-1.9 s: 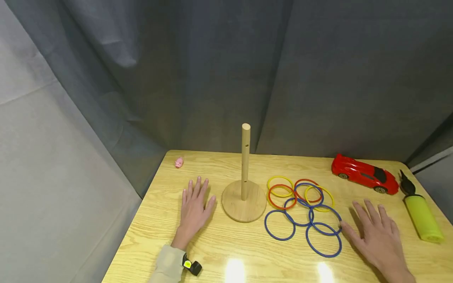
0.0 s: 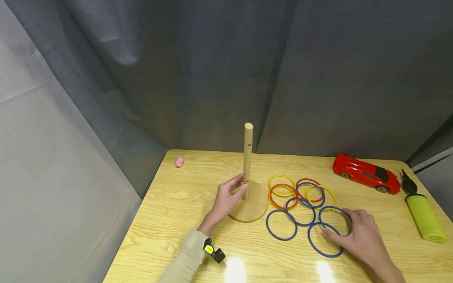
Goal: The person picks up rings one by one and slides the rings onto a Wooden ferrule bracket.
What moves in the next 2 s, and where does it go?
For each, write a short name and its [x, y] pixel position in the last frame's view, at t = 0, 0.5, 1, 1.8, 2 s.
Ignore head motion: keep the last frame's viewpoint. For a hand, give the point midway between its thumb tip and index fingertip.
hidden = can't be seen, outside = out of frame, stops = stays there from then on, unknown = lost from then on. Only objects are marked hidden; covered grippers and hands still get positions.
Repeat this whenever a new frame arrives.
blue plastic ring: [335, 222] [336, 218] [324, 198] [299, 156] [292, 143]
right hand: [338, 219] [337, 214] [324, 196] [301, 156] [293, 144]

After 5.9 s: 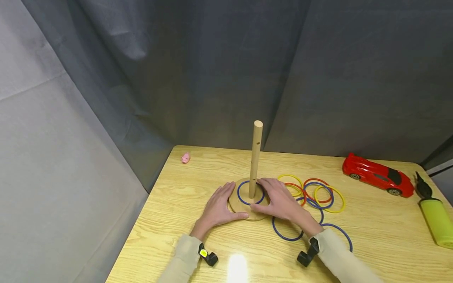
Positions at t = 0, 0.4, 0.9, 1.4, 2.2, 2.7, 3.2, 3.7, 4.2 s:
blue plastic ring: [334, 241] [334, 241] [334, 241] [334, 241] [334, 241] [337, 242] [343, 242] [344, 237] [338, 212]
right hand: [260, 191] [275, 204] [299, 209] [338, 223] [338, 235] [338, 239] [344, 239] [345, 234] [342, 211]

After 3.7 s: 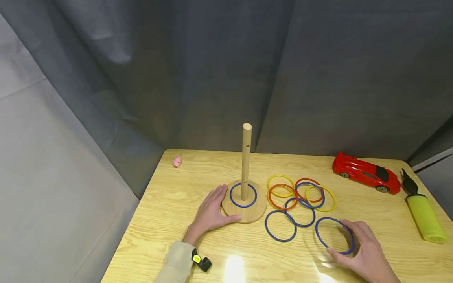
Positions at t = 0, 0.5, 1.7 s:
blue plastic ring: [335, 236] [329, 212] [273, 137]
right hand: [336, 233] [332, 211] [279, 138]

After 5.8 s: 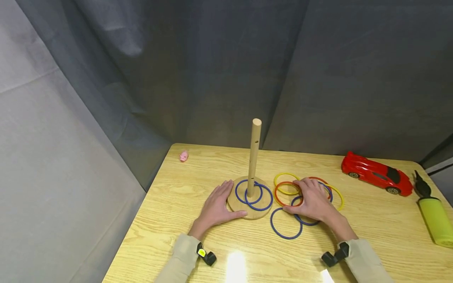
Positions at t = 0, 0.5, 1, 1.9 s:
red plastic ring: [289, 194] [291, 187] [292, 179] [296, 144]
right hand: [294, 193] [294, 187] [296, 177] [299, 147]

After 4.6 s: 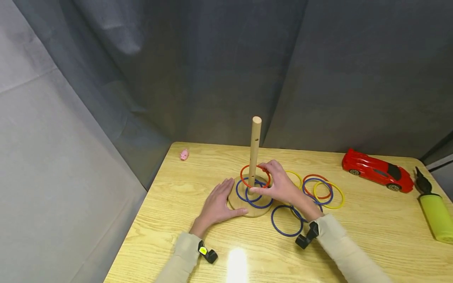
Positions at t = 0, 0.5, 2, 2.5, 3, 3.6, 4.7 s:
red plastic ring: [256, 177] [253, 185] stops
right hand: [260, 177] [259, 185] [289, 214] [286, 218] [321, 194] [322, 188] [322, 190]

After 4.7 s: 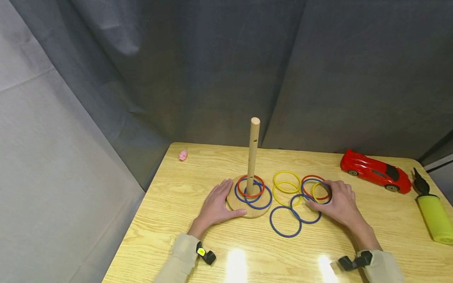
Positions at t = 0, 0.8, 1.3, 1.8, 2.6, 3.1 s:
blue plastic ring: [316, 192] [315, 187] [312, 187] [309, 185] [302, 161] [289, 135]
right hand: [321, 191] [318, 187] [315, 187] [313, 186] [307, 163] [294, 139]

